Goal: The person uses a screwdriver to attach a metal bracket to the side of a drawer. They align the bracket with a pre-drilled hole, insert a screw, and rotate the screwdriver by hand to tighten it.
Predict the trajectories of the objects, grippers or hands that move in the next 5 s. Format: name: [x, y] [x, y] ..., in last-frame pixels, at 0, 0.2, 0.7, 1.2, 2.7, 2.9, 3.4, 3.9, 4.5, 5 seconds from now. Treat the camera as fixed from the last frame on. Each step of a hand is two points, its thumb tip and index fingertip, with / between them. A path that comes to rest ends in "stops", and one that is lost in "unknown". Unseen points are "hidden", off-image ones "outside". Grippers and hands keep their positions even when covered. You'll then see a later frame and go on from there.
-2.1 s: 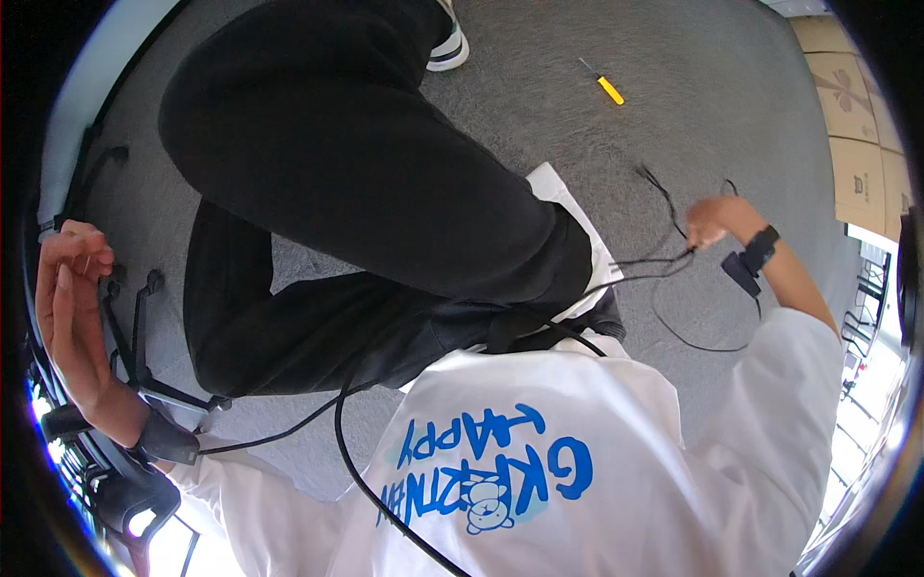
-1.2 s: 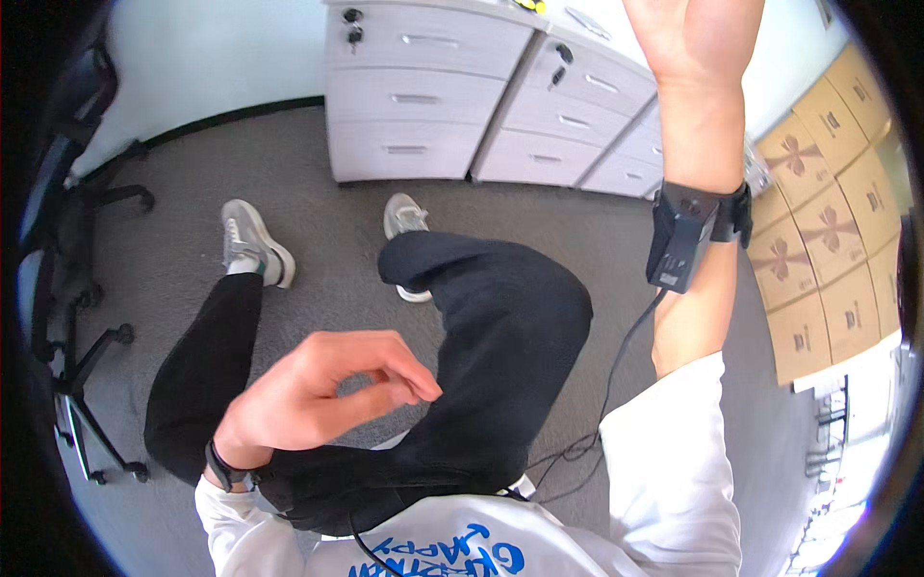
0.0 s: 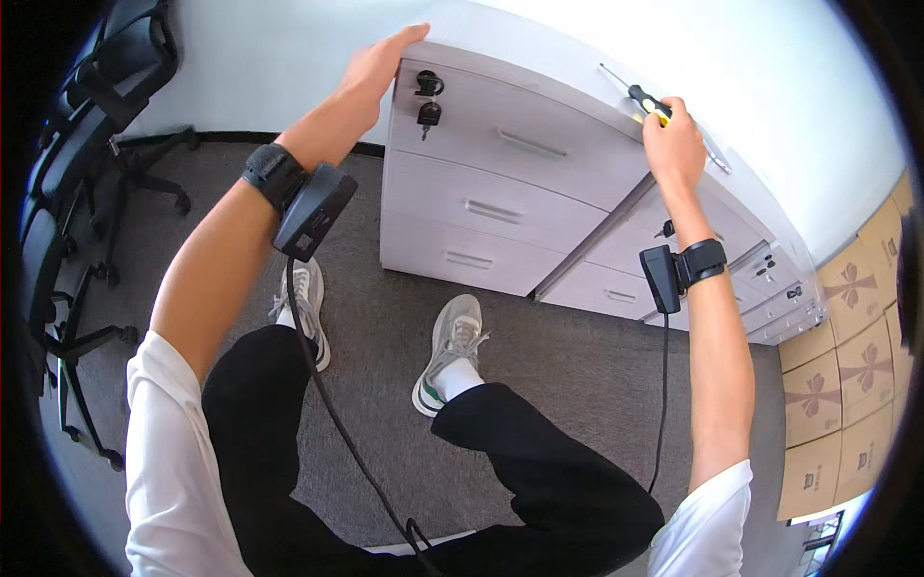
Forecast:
black and yellow screwdriver: [641, 98] [642, 97] [645, 96] [650, 96] [578, 214] [562, 224] [541, 217] [515, 195] [502, 206] [532, 235]
light grey three-drawer cabinet: [505, 176] [505, 175] [506, 182] [506, 183] [479, 200] [478, 200] [460, 206] stops
dark wooden drawer with grey front: [527, 141] [529, 143] [529, 149] [532, 149] [546, 162] [538, 172] [519, 154] stops
bunch of black-headed keys: [429, 100] [434, 99] [436, 105] [434, 105] [478, 184] [474, 186] [476, 187] [473, 177] [475, 174] [474, 190]
left hand: [428, 30]/[418, 48] [426, 32]/[418, 56] [420, 34]/[413, 54] [430, 30]/[429, 51] [406, 131]/[429, 70] [397, 130]/[426, 73] [407, 130]/[435, 75] [416, 160]/[452, 88] [406, 177]/[447, 83] [380, 205]/[392, 94]
right hand: [655, 116]/[665, 106] [661, 116]/[670, 108] [660, 116]/[670, 109] [662, 118]/[671, 114] [549, 208]/[558, 173] [535, 221]/[544, 184] [507, 208]/[502, 178] [486, 196]/[494, 201] [466, 186]/[481, 187] [488, 220]/[513, 179]

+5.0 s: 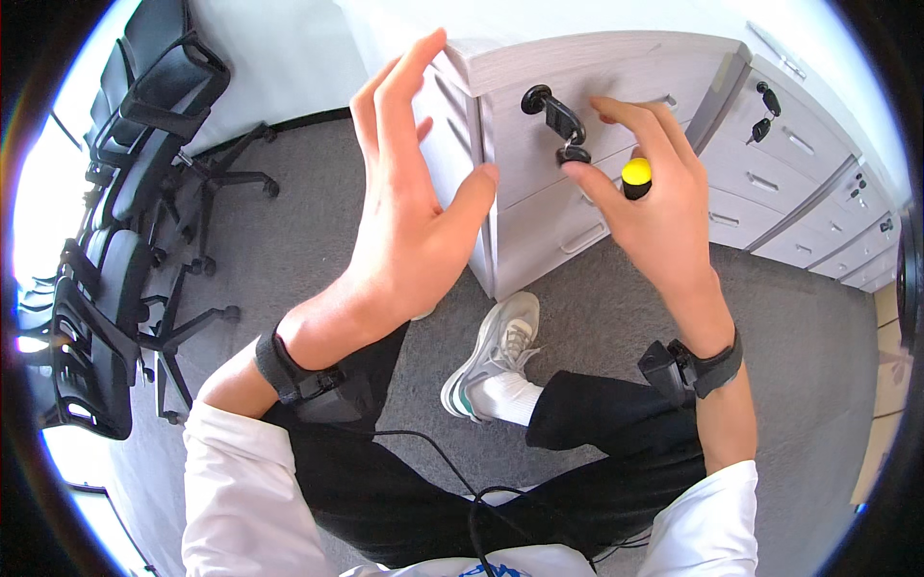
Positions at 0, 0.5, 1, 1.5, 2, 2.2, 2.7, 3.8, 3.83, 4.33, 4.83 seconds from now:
black and yellow screwdriver: [637, 182] [647, 168] [768, 312] [831, 384] hidden hidden [753, 490] [795, 385] [792, 384] hidden hidden
light grey three-drawer cabinet: [546, 156] [546, 156] [546, 156] [546, 156] [546, 156] [546, 156] [463, 155] [421, 203] [420, 207] [410, 237] [397, 223]
dark wooden drawer with grey front: [614, 104] [617, 111] [667, 209] [710, 298] [717, 286] [717, 286] [705, 256] [681, 213] [678, 212] [651, 195] [649, 187]
bunch of black-headed keys: [567, 136] [567, 136] [724, 380] [751, 437] [773, 506] [773, 506] hidden hidden hidden hidden hidden
left hand: [466, 165]/[448, 50] [472, 191]/[450, 119] [476, 206]/[485, 150] [637, 393]/[685, 368] [676, 411]/[732, 389] [628, 302]/[697, 266] [465, 58]/outside [399, 97]/[381, 35] [395, 101]/[376, 39] [385, 104]/[342, 61] [361, 114]/[327, 49]
right hand: [585, 164]/[604, 116] [635, 160]/[641, 118] [742, 301]/[752, 276] [779, 405]/[786, 376] unknown

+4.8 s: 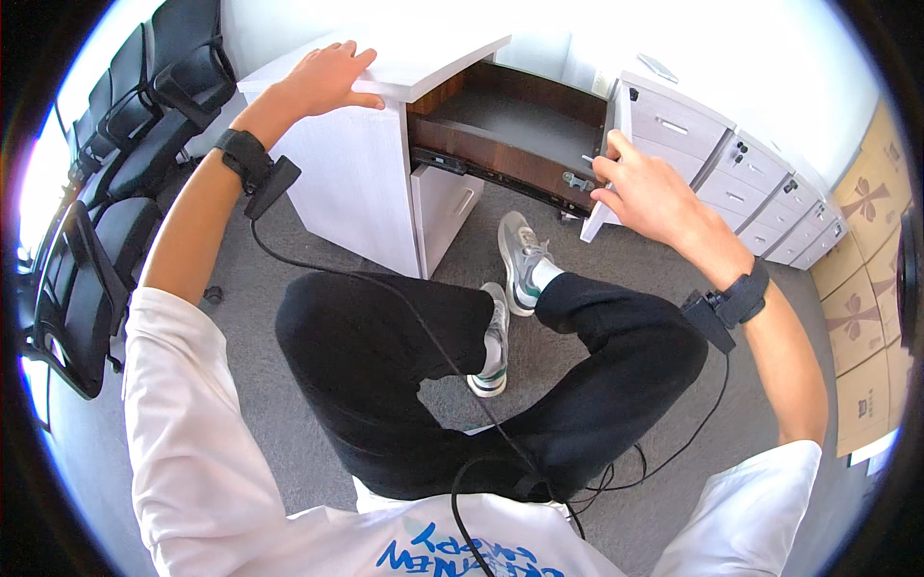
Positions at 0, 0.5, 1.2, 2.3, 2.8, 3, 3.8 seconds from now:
black and yellow screwdriver: hidden hidden hidden [612, 155] [632, 147] [637, 154] [567, 201]
light grey three-drawer cabinet: [387, 144] [383, 144] [339, 169] [352, 151] [379, 116] [383, 104] [383, 104]
dark wooden drawer with grey front: [520, 133] [520, 130] [496, 123] [487, 127] [492, 133] stops
left hand: [373, 99]/[362, 63] [340, 95]/[338, 65] [300, 118]/[303, 78] [296, 116]/[297, 85] [277, 133]/[281, 100] [360, 157]/[370, 148] [529, 188]/[549, 179]
right hand: [604, 195]/[610, 175] [602, 187]/[610, 177] [594, 143]/[597, 139] [599, 153]/[596, 150] [610, 162]/[600, 154] [636, 148]/[628, 127] [586, 236]/[593, 186]

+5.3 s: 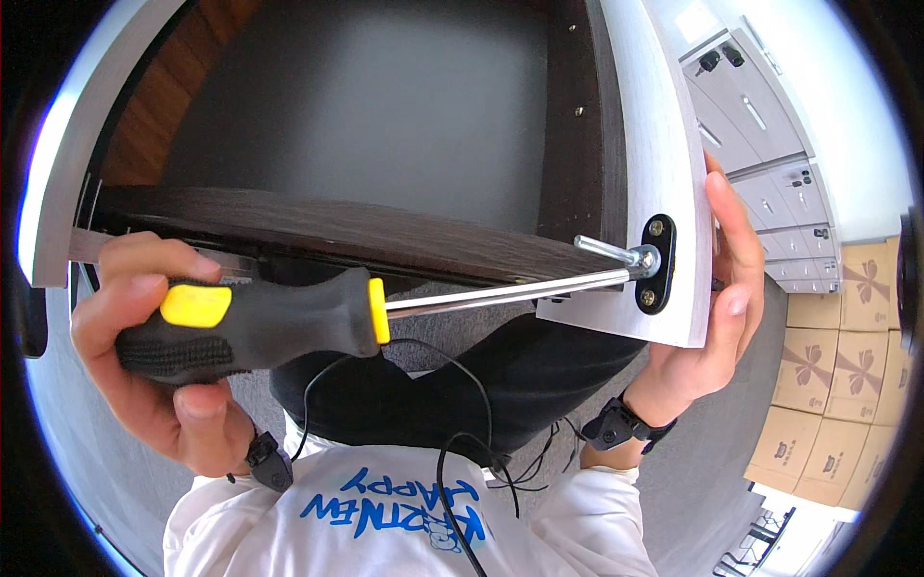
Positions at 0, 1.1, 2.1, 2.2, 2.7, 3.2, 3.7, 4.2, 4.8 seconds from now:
black and yellow screwdriver: [361, 313] [344, 282] [339, 278] [343, 274] [352, 178] [367, 149] [384, 148] [381, 152] [378, 162]
small silver screw: [641, 261] [641, 261] [643, 254] [644, 255] [643, 249] [648, 245] [647, 243] stops
left hand: [205, 410]/[155, 273] [183, 369]/[162, 246] [173, 360]/[166, 238] [167, 347]/[174, 235] [153, 207]/[197, 110] [190, 160]/[224, 75] [228, 143]/[245, 86] [215, 183]/[246, 98] [242, 214]/[245, 119]
right hand: [741, 291]/[712, 172] [707, 276]/[709, 179] [714, 270]/[712, 179] [712, 276]/[714, 181] [709, 273]/[710, 181] [708, 276]/[711, 185] [701, 281]/[708, 188] [699, 283]/[703, 194] [695, 288]/[711, 183]

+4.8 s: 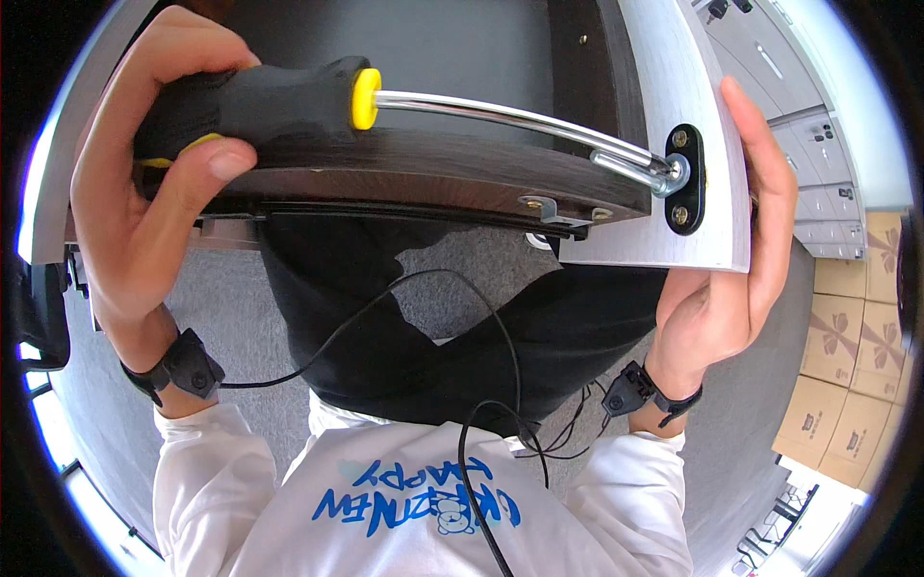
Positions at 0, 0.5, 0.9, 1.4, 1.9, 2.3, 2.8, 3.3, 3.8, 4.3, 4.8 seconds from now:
black and yellow screwdriver: [364, 98] [360, 81] [354, 88] [333, 95] [346, 93] [325, 98] [321, 93] [339, 84] [353, 79] [354, 81] [352, 87]
small silver screw: [671, 169] [661, 154] [652, 165] [649, 161] [652, 165] [650, 160] [650, 162] [672, 165] stops
left hand: [222, 167]/[222, 75] [225, 127]/[233, 72] [249, 148]/[246, 69] [238, 158]/[235, 75] [255, 155]/[249, 40] [179, 150]/[195, 81] [150, 143]/[161, 47] [121, 173]/[133, 77] [135, 157]/[156, 64] [115, 165]/[145, 71] [170, 169]/[158, 61]
right hand: [734, 217]/[736, 99] [724, 216]/[758, 100] [730, 193]/[706, 176] [694, 203]/[694, 176] [698, 208]/[716, 169] [695, 201]/[709, 168] [691, 199]/[699, 178] [705, 209]/[746, 133] [715, 215]/[731, 148] [709, 220]/[717, 178] [698, 218]/[716, 184]

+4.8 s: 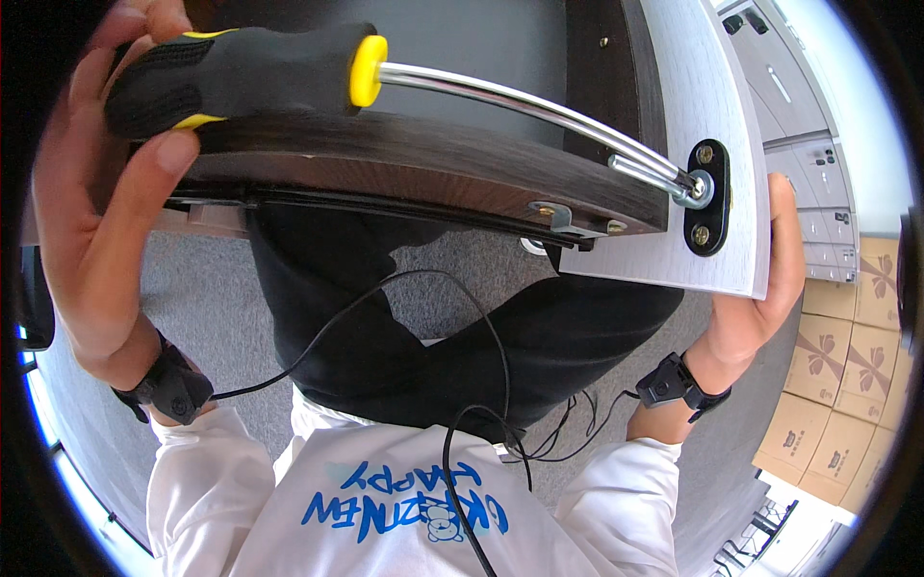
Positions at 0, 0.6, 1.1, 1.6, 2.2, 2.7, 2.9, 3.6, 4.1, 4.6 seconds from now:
black and yellow screwdriver: [367, 71] [379, 64] [391, 70] [379, 67] [361, 91] [372, 52] [371, 45] [371, 41] [379, 43] [380, 39]
left hand: [160, 146]/[160, 25] [163, 89]/outside [142, 128]/[206, 14] [155, 114]/[221, 17] [126, 116]/[181, 36] [113, 105]/[148, 27] [124, 135]/[150, 22] [225, 30]/outside outside [130, 111]/[144, 25]
right hand: [712, 239]/[732, 207] [707, 273]/[744, 173] [714, 233]/[730, 159] [715, 223]/[724, 169] [715, 226]/[722, 178] [721, 224]/[722, 169] [723, 226]/[730, 170] [720, 222]/[722, 173] unknown

